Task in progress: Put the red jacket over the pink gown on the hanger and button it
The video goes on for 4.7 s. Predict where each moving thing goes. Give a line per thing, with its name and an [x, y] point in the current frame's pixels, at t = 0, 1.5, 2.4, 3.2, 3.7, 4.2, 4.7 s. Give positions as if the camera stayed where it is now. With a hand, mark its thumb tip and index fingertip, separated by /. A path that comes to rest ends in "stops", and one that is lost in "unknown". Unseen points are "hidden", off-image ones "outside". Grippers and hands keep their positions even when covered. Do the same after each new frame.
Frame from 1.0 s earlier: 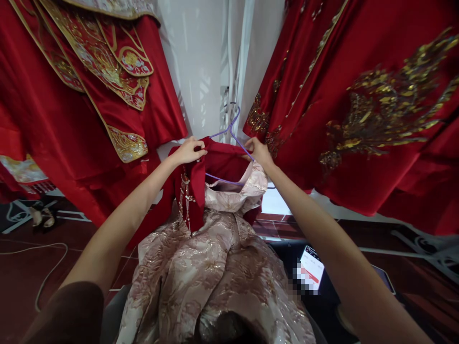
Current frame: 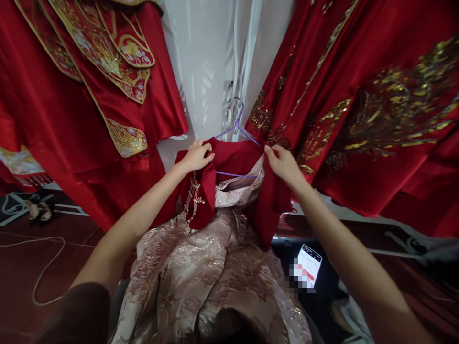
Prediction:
red velvet jacket: [231, 162] [227, 186] [228, 187] [227, 182] [224, 187] [219, 185] [219, 184]
left hand: [213, 156]/[210, 155] [221, 180]/[221, 181] [226, 178]/[228, 181] [226, 181]/[232, 180] [201, 191]/[197, 185] [198, 185]/[195, 179] [196, 186]/[199, 188]
right hand: [262, 148]/[265, 158] [228, 176]/[226, 169] [230, 177]/[227, 165] [255, 193]/[250, 179] [243, 197]/[242, 180] [226, 191]/[229, 180] [225, 192]/[228, 183]

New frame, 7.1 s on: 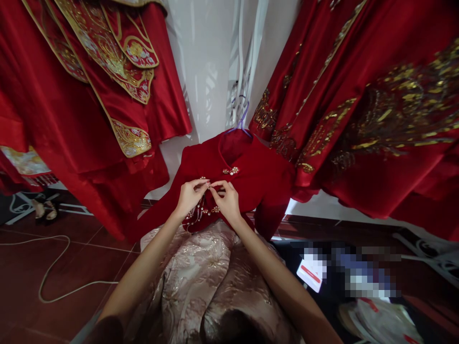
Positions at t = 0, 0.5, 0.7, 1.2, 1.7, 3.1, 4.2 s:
left hand: [209, 185]/[210, 181] [209, 185]/[210, 183] [207, 186]/[209, 183] [207, 187]/[208, 182] [205, 187]/[205, 184] [204, 209]/[190, 197] [204, 214]/[194, 202]
right hand: [213, 189]/[212, 186] [213, 190]/[212, 187] [212, 189]/[212, 186] [210, 185]/[210, 183] [209, 184]/[210, 183] [225, 216]/[227, 209] [222, 219]/[224, 211]

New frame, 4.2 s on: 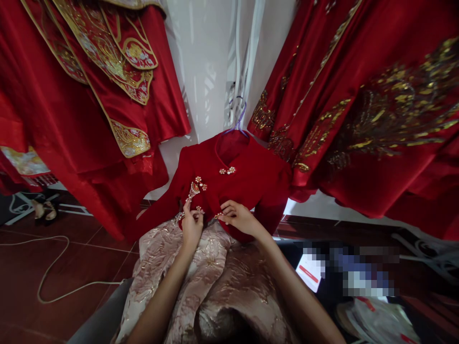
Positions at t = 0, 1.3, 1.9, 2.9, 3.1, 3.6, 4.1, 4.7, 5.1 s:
left hand: [202, 214]/[192, 202] [206, 218]/[206, 214] [207, 219]/[207, 216] [208, 218]/[205, 214] [208, 218]/[207, 215] [207, 217]/[204, 217] [208, 203]/[209, 205] [205, 187]/[203, 184] [204, 187]/[203, 184]
right hand: [219, 218]/[222, 211] [211, 213]/[210, 210] [212, 213]/[211, 209] [212, 217]/[211, 213] [212, 216]/[211, 213] [211, 216]/[211, 214] [213, 210]/[220, 212] [215, 211]/[224, 213] [216, 211]/[224, 213]

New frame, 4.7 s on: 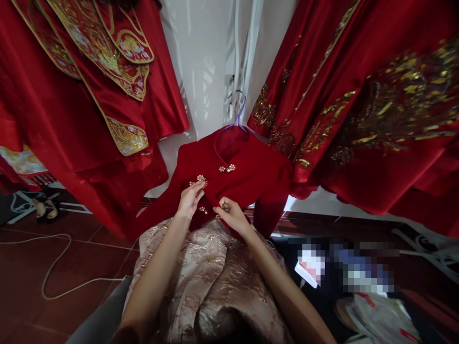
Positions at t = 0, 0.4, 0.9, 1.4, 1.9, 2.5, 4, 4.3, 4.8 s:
red velvet jacket: [222, 181] [224, 180] [224, 181] [231, 182] [233, 185] [228, 187] [226, 169] [219, 178] [174, 207]
pink brocade gown: [219, 268] [219, 268] [219, 268] [219, 268] [219, 268] [219, 268] [219, 253] stops
left hand: [204, 185]/[202, 182] [203, 185]/[202, 182] [205, 182]/[207, 182] [226, 170]/[226, 165] [231, 172]/[233, 171] [225, 168]/[229, 169] [179, 172]/[181, 172] [178, 202]/[183, 195] [197, 148]/[199, 148]
right hand: [215, 209]/[223, 211] [215, 209]/[223, 211] [214, 209]/[223, 211] [215, 210]/[224, 211] [215, 210]/[224, 211] [233, 177]/[240, 179] [262, 140]/[272, 151] [271, 145]/[280, 160] [277, 150]/[276, 153]

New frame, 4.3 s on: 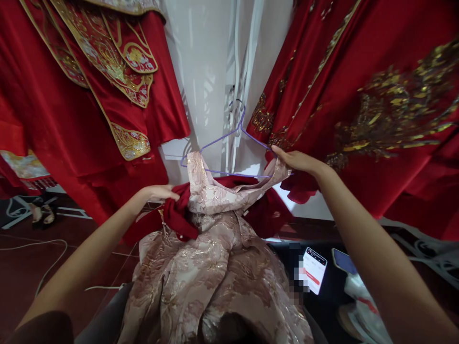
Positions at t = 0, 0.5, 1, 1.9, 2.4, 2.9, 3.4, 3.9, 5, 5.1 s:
red velvet jacket: [222, 183] [180, 210] [180, 210] [180, 210] [180, 210] [180, 210] [180, 210] [180, 210] [172, 201] [171, 193]
pink brocade gown: [221, 258] [223, 257] [222, 258] [224, 263] [221, 267] [224, 266] [222, 263] [221, 259] stops
left hand: [179, 206]/[185, 199] [199, 153]/[200, 153] [180, 157]/[181, 162] [243, 178]/[242, 184] [228, 183]/[227, 188] [242, 186]/[240, 191] [190, 166]/[191, 170] [182, 156]/[183, 159] [178, 175]/[177, 176] [179, 161]/[178, 164]
right hand: [270, 151]/[279, 165] [276, 156]/[275, 159] [291, 164]/[290, 165] [286, 184]/[284, 187] [297, 180]/[295, 182] [266, 153]/[268, 158] [274, 151]/[277, 157] stops

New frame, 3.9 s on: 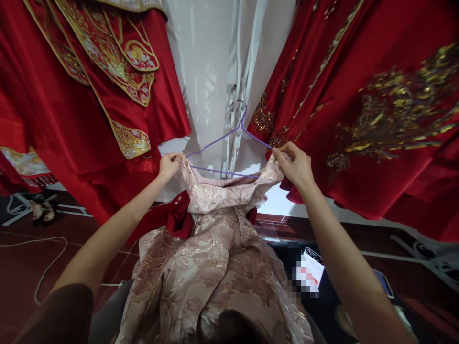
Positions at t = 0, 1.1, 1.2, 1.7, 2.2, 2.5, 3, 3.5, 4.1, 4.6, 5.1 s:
red velvet jacket: [178, 214] [172, 199] [172, 191] [200, 175] [204, 171] [204, 171] [204, 169] [223, 163] [235, 164] [231, 171] [237, 166]
left hand: [182, 155]/[184, 158] [179, 174]/[178, 175] [180, 160]/[179, 163] [219, 134]/[215, 133] [218, 139]/[212, 141] [216, 140]/[212, 142] [211, 138]/[209, 138] [209, 136]/[207, 138] [211, 142]/[208, 143] [217, 147]/[213, 148] [219, 160]/[217, 158]
right hand: [275, 151]/[279, 156] [272, 153]/[275, 157] [272, 153]/[276, 157] [271, 153]/[272, 160] [237, 168]/[237, 168] [237, 173]/[235, 175] [235, 165]/[240, 168] [249, 158]/[250, 153] [309, 156]/[308, 152] [246, 148]/[249, 152] [239, 168]/[246, 164]

